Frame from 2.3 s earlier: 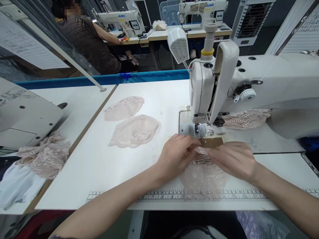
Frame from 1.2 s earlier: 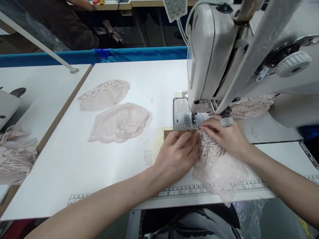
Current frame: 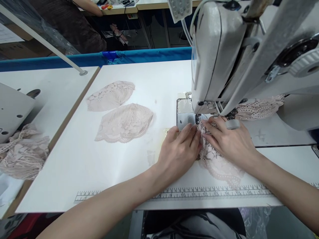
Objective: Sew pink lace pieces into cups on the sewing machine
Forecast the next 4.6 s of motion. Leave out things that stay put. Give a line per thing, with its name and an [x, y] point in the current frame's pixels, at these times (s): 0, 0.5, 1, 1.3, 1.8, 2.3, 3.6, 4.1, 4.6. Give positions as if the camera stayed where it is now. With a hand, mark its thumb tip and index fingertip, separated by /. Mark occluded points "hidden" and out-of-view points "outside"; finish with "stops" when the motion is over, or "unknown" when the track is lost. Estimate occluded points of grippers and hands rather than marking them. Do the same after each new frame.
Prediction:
pink lace cup piece: [219, 158] [219, 157] [218, 152] [214, 141] [210, 125] [211, 130] [210, 127] [209, 127] [208, 126]
left hand: [200, 143]/[202, 132] [200, 141]/[201, 131] [199, 139]/[202, 131] [191, 139]/[201, 130] [195, 126]/[199, 130] [199, 137]/[202, 135] [202, 147]/[202, 135] [201, 145]/[200, 134] [199, 143]/[198, 131]
right hand: [205, 132]/[205, 124] [206, 132]/[205, 121] [207, 135]/[205, 126] [210, 138]/[207, 136] [211, 132]/[206, 127] [208, 136]/[205, 134] [203, 142]/[201, 133] [203, 142]/[200, 132] [204, 139]/[200, 131]

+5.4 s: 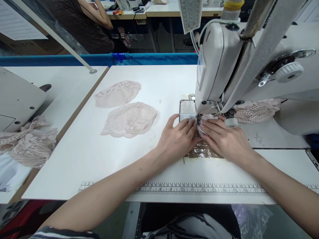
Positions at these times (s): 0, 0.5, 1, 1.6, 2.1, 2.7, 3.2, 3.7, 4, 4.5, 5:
pink lace cup piece: [206, 123] [205, 125] [212, 137] [213, 141] [196, 136] [179, 118] stops
left hand: [201, 136]/[198, 126] [200, 135]/[198, 124] [206, 146]/[202, 135] [206, 150]/[206, 137] [193, 132]/[189, 121] [201, 139]/[200, 129] [203, 146]/[202, 129] [204, 145]/[202, 128] [203, 144]/[201, 127] [197, 139]/[198, 139] [201, 134]/[201, 130]
right hand: [205, 135]/[202, 126] [205, 134]/[202, 124] [212, 128]/[206, 119] [215, 126]/[205, 118] [220, 133]/[209, 133] [215, 135]/[204, 132] [215, 134]/[205, 129] [214, 134]/[205, 128] [213, 134]/[205, 128] [210, 137]/[201, 134] [206, 132]/[204, 132]

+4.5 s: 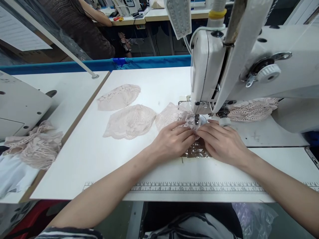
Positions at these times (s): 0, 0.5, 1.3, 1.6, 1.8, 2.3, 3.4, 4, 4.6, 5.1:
pink lace cup piece: [177, 118] [176, 117] [178, 118] [181, 117] [184, 117] [183, 117] [183, 115] [176, 118] stops
left hand: [194, 139]/[195, 138] [198, 134]/[199, 130] [201, 130]/[199, 125] [196, 125]/[197, 124] [199, 127]/[197, 125] [196, 126]/[197, 126] [197, 125]/[197, 126] [199, 132]/[198, 131] [193, 141]/[199, 133] [193, 139]/[199, 132]
right hand: [208, 137]/[198, 134] [203, 132]/[201, 132] [205, 126]/[202, 126] [207, 125]/[204, 124] [208, 124]/[204, 123] [207, 126]/[203, 123] [206, 126]/[203, 124] [207, 135]/[204, 136] [207, 140]/[201, 141] [208, 136]/[202, 139]

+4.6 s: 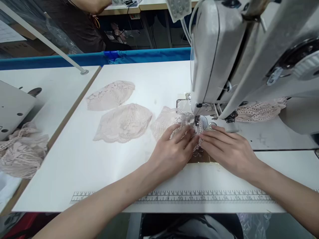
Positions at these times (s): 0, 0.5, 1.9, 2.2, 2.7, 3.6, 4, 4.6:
pink lace cup piece: [173, 122] [176, 122] [175, 115] stops
right hand: [209, 144]/[203, 145] [210, 140]/[203, 143] [208, 137]/[201, 132] [216, 133]/[202, 128] [215, 131]/[205, 132] [207, 132]/[203, 132] [210, 137]/[208, 138] [212, 138]/[201, 134]

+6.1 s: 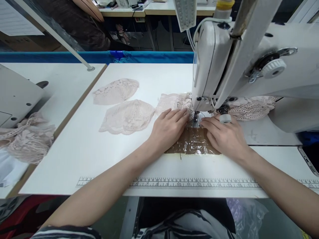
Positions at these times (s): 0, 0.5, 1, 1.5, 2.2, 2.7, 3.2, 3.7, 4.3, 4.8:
pink lace cup piece: [174, 105] [175, 140] [116, 195] [126, 118] [135, 116] [128, 116] stops
pink lace cup piece: [251, 108] [251, 108] [251, 108] [251, 108] [251, 108] [240, 108] [213, 160] [182, 164] [183, 159] [182, 160]
left hand: [185, 122]/[191, 115] [169, 143]/[167, 155] [99, 179]/[107, 182] [117, 101]/[123, 105] [128, 108]/[134, 103] [187, 132]/[191, 123] [202, 154]/[207, 142] [199, 142]/[189, 152] [183, 138]/[185, 141] [180, 138]/[184, 142]
right hand: [211, 128]/[201, 122] [194, 158]/[186, 133] [126, 180]/[137, 180] [138, 110]/[137, 110] [167, 129]/[156, 124] [242, 105]/[235, 105] [223, 154]/[216, 158] [203, 155]/[198, 137] [200, 141]/[197, 139] [199, 142]/[196, 139]

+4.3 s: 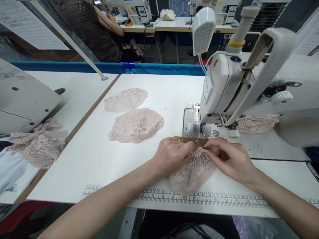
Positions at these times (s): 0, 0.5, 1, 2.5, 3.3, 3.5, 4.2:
pink lace cup piece: [192, 171] [192, 172] [191, 172] [200, 168] [201, 159] [200, 157] [201, 154]
left hand: [190, 149]/[192, 152] [188, 149]/[192, 153] [195, 150]/[194, 152] [201, 150]/[201, 137] [202, 149]/[207, 140] [203, 148]/[206, 139] [203, 147]/[206, 138]
right hand: [208, 153]/[205, 150] [207, 154]/[204, 151] [207, 155]/[202, 152] [207, 141]/[205, 144] [210, 141]/[206, 134] [209, 140]/[207, 132] [209, 139]/[207, 131]

